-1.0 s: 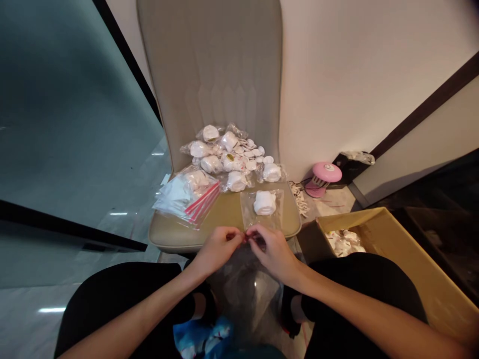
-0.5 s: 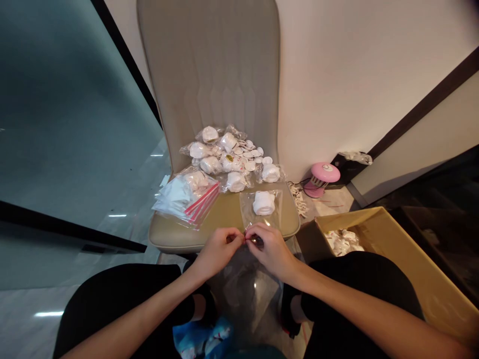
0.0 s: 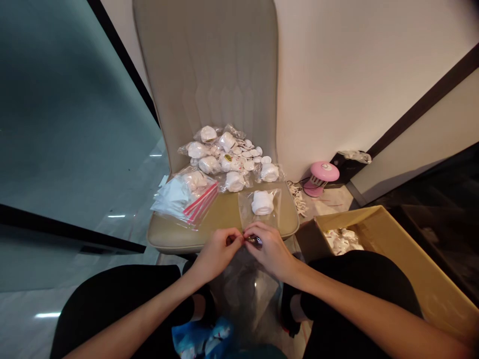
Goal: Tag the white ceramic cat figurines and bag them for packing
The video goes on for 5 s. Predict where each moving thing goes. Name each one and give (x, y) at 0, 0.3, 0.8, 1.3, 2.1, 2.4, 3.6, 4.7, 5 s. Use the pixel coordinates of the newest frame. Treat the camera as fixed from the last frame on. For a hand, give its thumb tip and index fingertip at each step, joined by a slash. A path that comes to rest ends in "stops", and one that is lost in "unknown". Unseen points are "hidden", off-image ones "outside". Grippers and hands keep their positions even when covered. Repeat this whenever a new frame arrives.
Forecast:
right hand: (248, 243)/(243, 240) (247, 242)/(244, 241) (248, 242)/(242, 241) (247, 244)/(244, 245) (246, 243)/(238, 240) (246, 243)/(243, 243) (246, 244)/(240, 243) (248, 248)/(244, 250) (250, 250)/(244, 251)

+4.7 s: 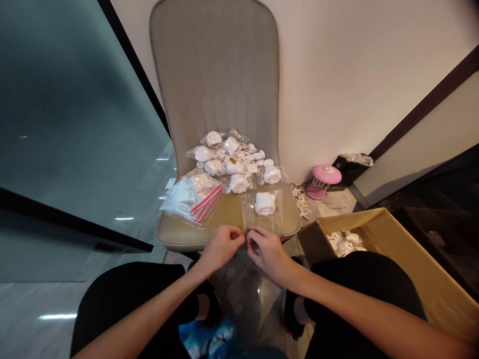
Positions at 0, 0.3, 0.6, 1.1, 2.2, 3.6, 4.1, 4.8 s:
thin clear adhesive backing strip: hidden hidden (251, 239) (296, 233) (315, 183) hidden (314, 185) (317, 186)
left hand: (244, 238)/(245, 245) (243, 238)/(244, 245) (243, 236)/(244, 244) (245, 236)/(243, 244) (244, 237)/(243, 244) (250, 205)/(251, 212) stops
right hand: (251, 245)/(248, 247) (253, 247)/(248, 248) (264, 253)/(256, 254) (314, 230)/(313, 234) (323, 184)/(325, 181) unknown

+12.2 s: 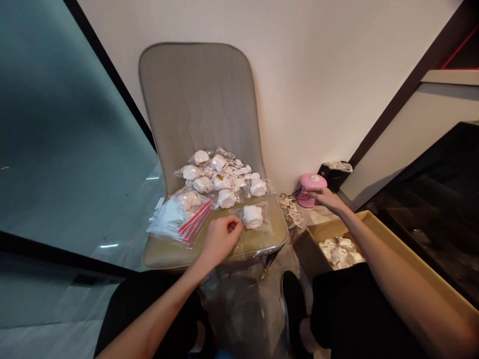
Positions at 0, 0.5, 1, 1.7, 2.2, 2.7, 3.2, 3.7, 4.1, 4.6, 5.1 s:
right hand: (307, 194)/(304, 192) (307, 195)/(305, 194) (307, 200)/(301, 195) (308, 202)/(302, 196) (304, 195)/(305, 198) (303, 195)/(305, 201) stops

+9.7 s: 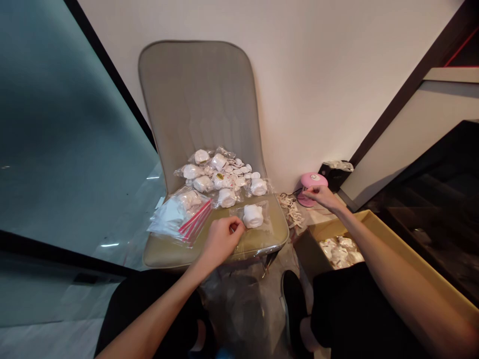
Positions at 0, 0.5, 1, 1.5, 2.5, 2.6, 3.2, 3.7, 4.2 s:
right hand: (302, 193)/(306, 196) (305, 188)/(305, 196) (304, 190)/(306, 195) (304, 189)/(306, 195) (303, 193)/(307, 199) (303, 190)/(309, 199) (302, 196)/(307, 202) (299, 207)/(297, 204) (300, 200)/(297, 197)

